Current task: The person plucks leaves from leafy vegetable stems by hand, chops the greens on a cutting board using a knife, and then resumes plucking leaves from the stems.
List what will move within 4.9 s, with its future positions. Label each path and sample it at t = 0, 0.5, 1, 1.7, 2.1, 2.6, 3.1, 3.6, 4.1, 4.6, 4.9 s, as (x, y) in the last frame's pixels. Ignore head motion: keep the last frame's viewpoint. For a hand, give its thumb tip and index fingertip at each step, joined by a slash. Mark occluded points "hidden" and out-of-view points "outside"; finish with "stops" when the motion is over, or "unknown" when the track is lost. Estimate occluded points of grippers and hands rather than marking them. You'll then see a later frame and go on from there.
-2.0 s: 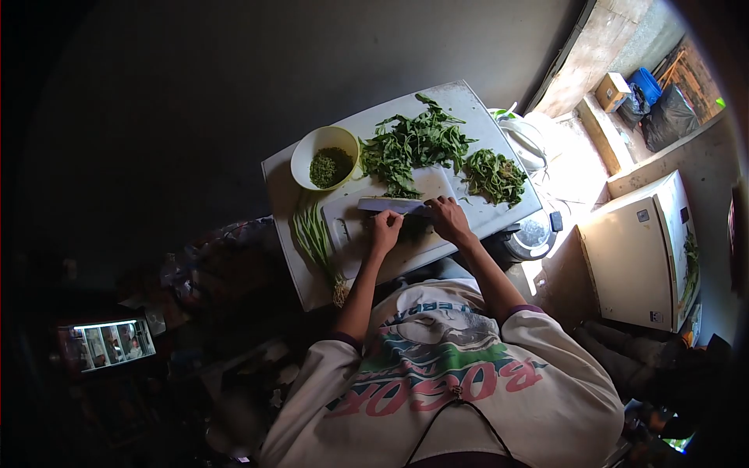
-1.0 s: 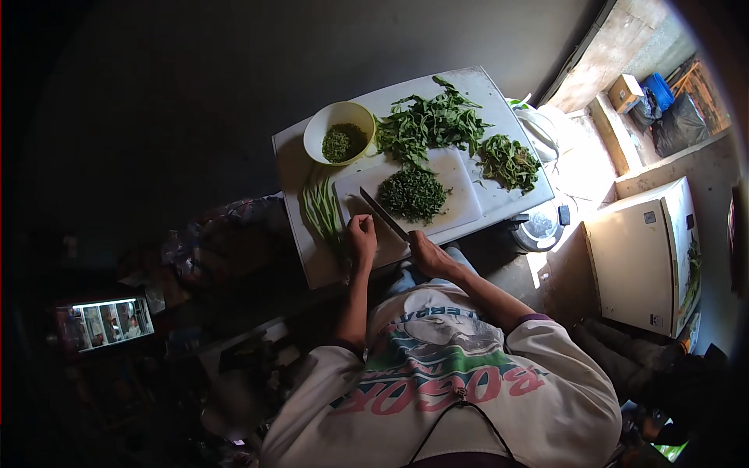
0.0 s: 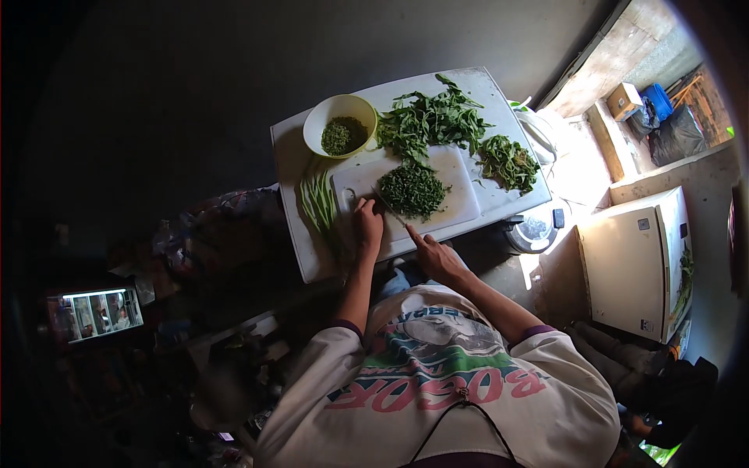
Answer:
kitchen knife: (399, 219) (395, 207) (391, 198) (394, 203) (390, 206) (393, 221) (394, 219) (393, 211) (391, 202) (388, 204) (393, 219)
right hand: (422, 254)/(412, 223) (416, 243)/(406, 213) (413, 235)/(402, 205) (416, 240)/(405, 208) (415, 241)/(403, 211) (417, 252)/(403, 223) (419, 252)/(406, 222) (418, 246)/(405, 216) (414, 238)/(402, 207) (412, 238)/(399, 209) (419, 251)/(406, 222)

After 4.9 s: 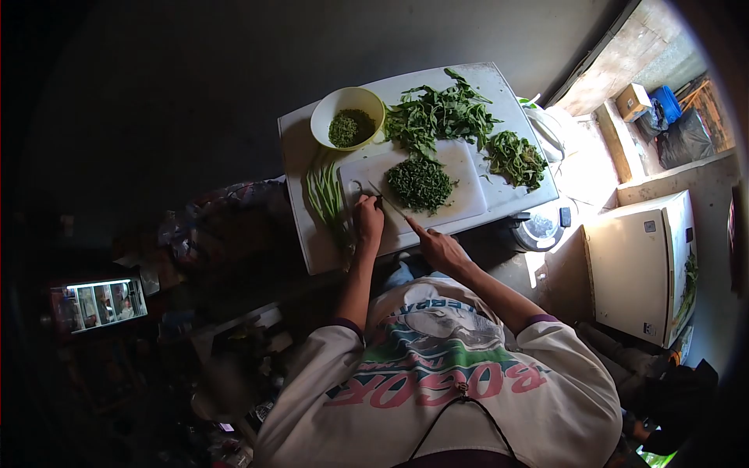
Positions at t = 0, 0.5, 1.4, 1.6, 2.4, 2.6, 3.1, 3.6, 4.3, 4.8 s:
kitchen knife: (399, 212) (399, 202) (393, 209) (393, 195) (396, 204) (396, 212) (397, 210) (395, 202) (398, 206) (391, 200)
right hand: (425, 245)/(412, 215) (421, 236)/(409, 206) (418, 239)/(404, 210) (416, 230)/(403, 201) (420, 238)/(407, 208) (420, 244)/(408, 215) (423, 243)/(409, 213) (419, 236)/(406, 206) (422, 241)/(409, 211) (413, 233)/(400, 204)

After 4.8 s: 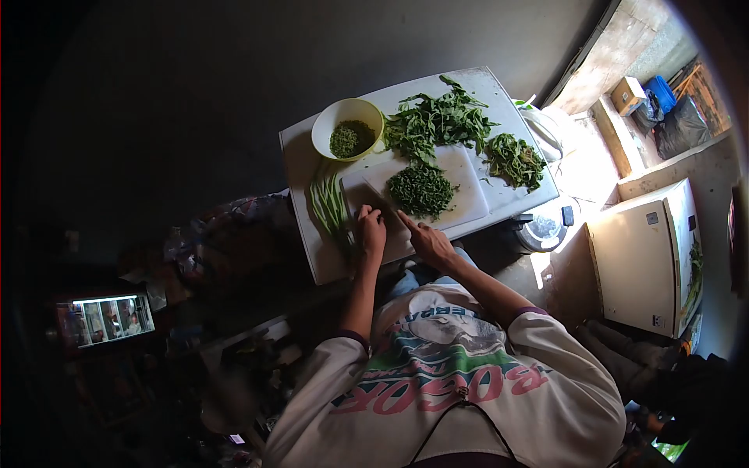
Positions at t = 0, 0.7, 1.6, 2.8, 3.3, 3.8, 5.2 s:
kitchen knife: (393, 207) (394, 206) (401, 209) (403, 219) (399, 205) (390, 208) (404, 217)
right hand: (416, 238)/(403, 210) (417, 239)/(404, 212) (424, 242)/(411, 213) (431, 252)/(415, 222) (423, 240)/(409, 210) (413, 238)/(400, 208) (431, 251)/(417, 221)

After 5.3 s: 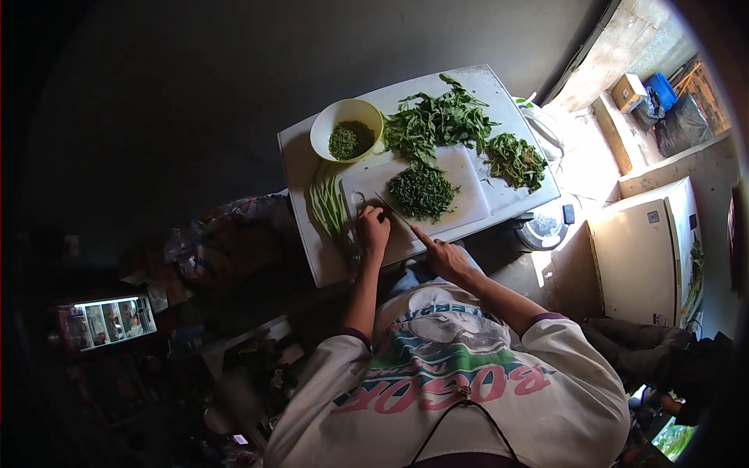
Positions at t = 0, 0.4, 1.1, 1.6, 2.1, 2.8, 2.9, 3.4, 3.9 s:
right hand: (432, 256)/(416, 225) (421, 242)/(407, 212) (426, 250)/(410, 221) (433, 248)/(417, 218) (432, 256)/(414, 225) (432, 247)/(417, 212) (433, 248)/(417, 214) (428, 251)/(410, 221) (432, 244)/(415, 213)

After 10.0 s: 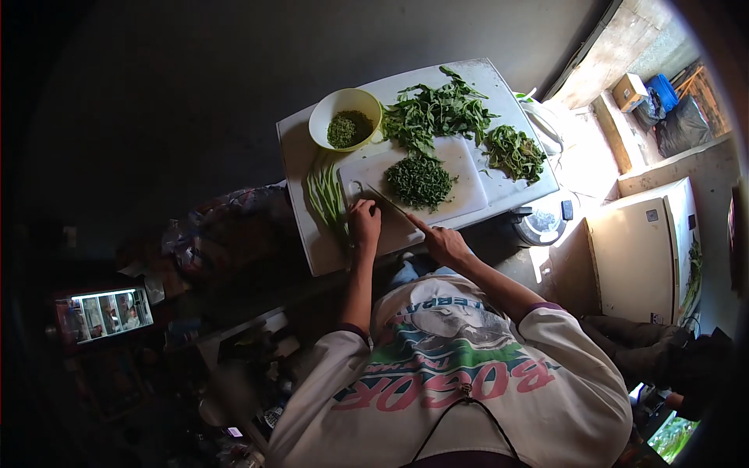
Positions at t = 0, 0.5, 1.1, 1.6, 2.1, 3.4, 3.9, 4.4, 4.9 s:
right hand: (430, 241)/(411, 211) (433, 249)/(413, 217) (429, 242)/(411, 212) (429, 257)/(413, 217) (418, 237)/(401, 207) (429, 242)/(410, 212) (428, 254)/(411, 219) (428, 249)/(410, 217) (419, 241)/(402, 208)

